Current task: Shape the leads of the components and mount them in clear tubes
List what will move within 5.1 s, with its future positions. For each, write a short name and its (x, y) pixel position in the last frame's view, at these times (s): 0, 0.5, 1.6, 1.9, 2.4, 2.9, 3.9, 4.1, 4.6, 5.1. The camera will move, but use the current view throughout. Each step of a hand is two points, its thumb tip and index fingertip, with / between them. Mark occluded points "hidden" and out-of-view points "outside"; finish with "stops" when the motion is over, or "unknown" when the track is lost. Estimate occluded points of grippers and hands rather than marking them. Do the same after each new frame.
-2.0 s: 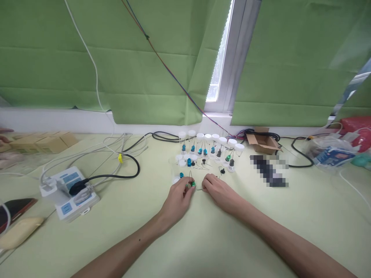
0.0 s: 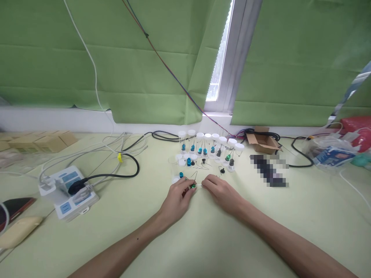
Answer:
right hand: (207, 186)/(203, 190) (208, 185)/(202, 190) (208, 184)/(202, 186) (208, 185)/(202, 185) (209, 185)/(202, 186) (207, 185)/(201, 187) (207, 180)/(207, 182) (208, 178)/(207, 181) stops

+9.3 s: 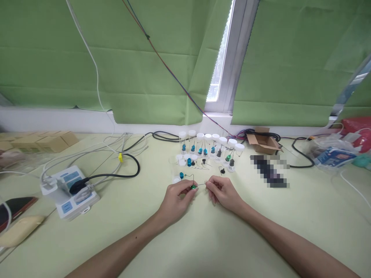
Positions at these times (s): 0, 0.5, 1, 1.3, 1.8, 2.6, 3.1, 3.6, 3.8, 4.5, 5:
left hand: (195, 189)/(199, 191) (195, 189)/(198, 191) (195, 187)/(197, 191) (194, 185)/(196, 188) (193, 187)/(196, 188) (194, 187)/(197, 182) (193, 188)/(197, 181) (193, 188)/(196, 180) (193, 187)/(195, 181) (194, 187)/(196, 182) (194, 186)/(195, 185)
right hand: (206, 182)/(211, 193) (205, 182)/(212, 194) (205, 183)/(205, 186) (204, 186)/(202, 182) (205, 187)/(202, 183) stops

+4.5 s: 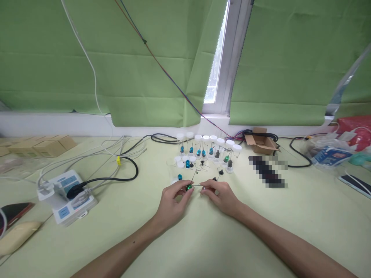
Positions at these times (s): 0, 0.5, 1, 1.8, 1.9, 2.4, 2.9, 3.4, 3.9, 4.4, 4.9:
green component with wire leads: (189, 187) (189, 186) (190, 187) (192, 191) (192, 191) (191, 189) (192, 191) (191, 190) (193, 193) (193, 195) (191, 189)
left hand: (192, 189)/(194, 184) (192, 189)/(194, 187) (193, 190)/(194, 190) (194, 192)/(197, 192) (194, 193)/(197, 192) (194, 191)/(196, 192) (195, 194)/(198, 193) (194, 192)/(196, 192) (195, 195)/(199, 195) (195, 198)/(201, 196) (194, 191)/(196, 192)
right hand: (203, 191)/(200, 189) (203, 190)/(200, 188) (204, 188)/(200, 189) (204, 186)/(205, 195) (204, 186)/(205, 195) (205, 184)/(206, 196) (205, 183)/(208, 196) (203, 185)/(206, 194) (203, 181)/(207, 195) (203, 182)/(209, 197) (203, 184)/(205, 185)

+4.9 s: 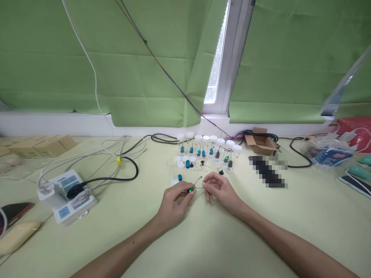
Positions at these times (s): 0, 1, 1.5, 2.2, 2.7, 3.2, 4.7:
right hand: (203, 184)/(205, 185) (203, 186)/(206, 194) (202, 185)/(204, 192) (202, 188)/(206, 193) (202, 190)/(208, 193) (204, 183)/(205, 190) (203, 183)/(205, 190)

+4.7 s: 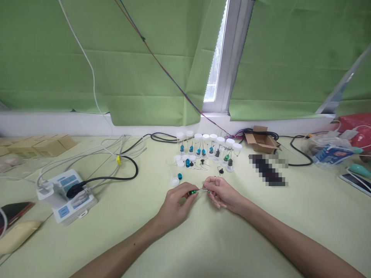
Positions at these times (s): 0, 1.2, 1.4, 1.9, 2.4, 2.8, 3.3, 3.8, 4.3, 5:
right hand: (202, 182)/(205, 189) (201, 186)/(202, 190) (201, 187)/(202, 191) (201, 185)/(206, 198) (202, 184)/(206, 200) (201, 184)/(207, 201) (201, 186)/(203, 192) (201, 186)/(204, 189) (200, 186)/(204, 190) (201, 183)/(204, 193)

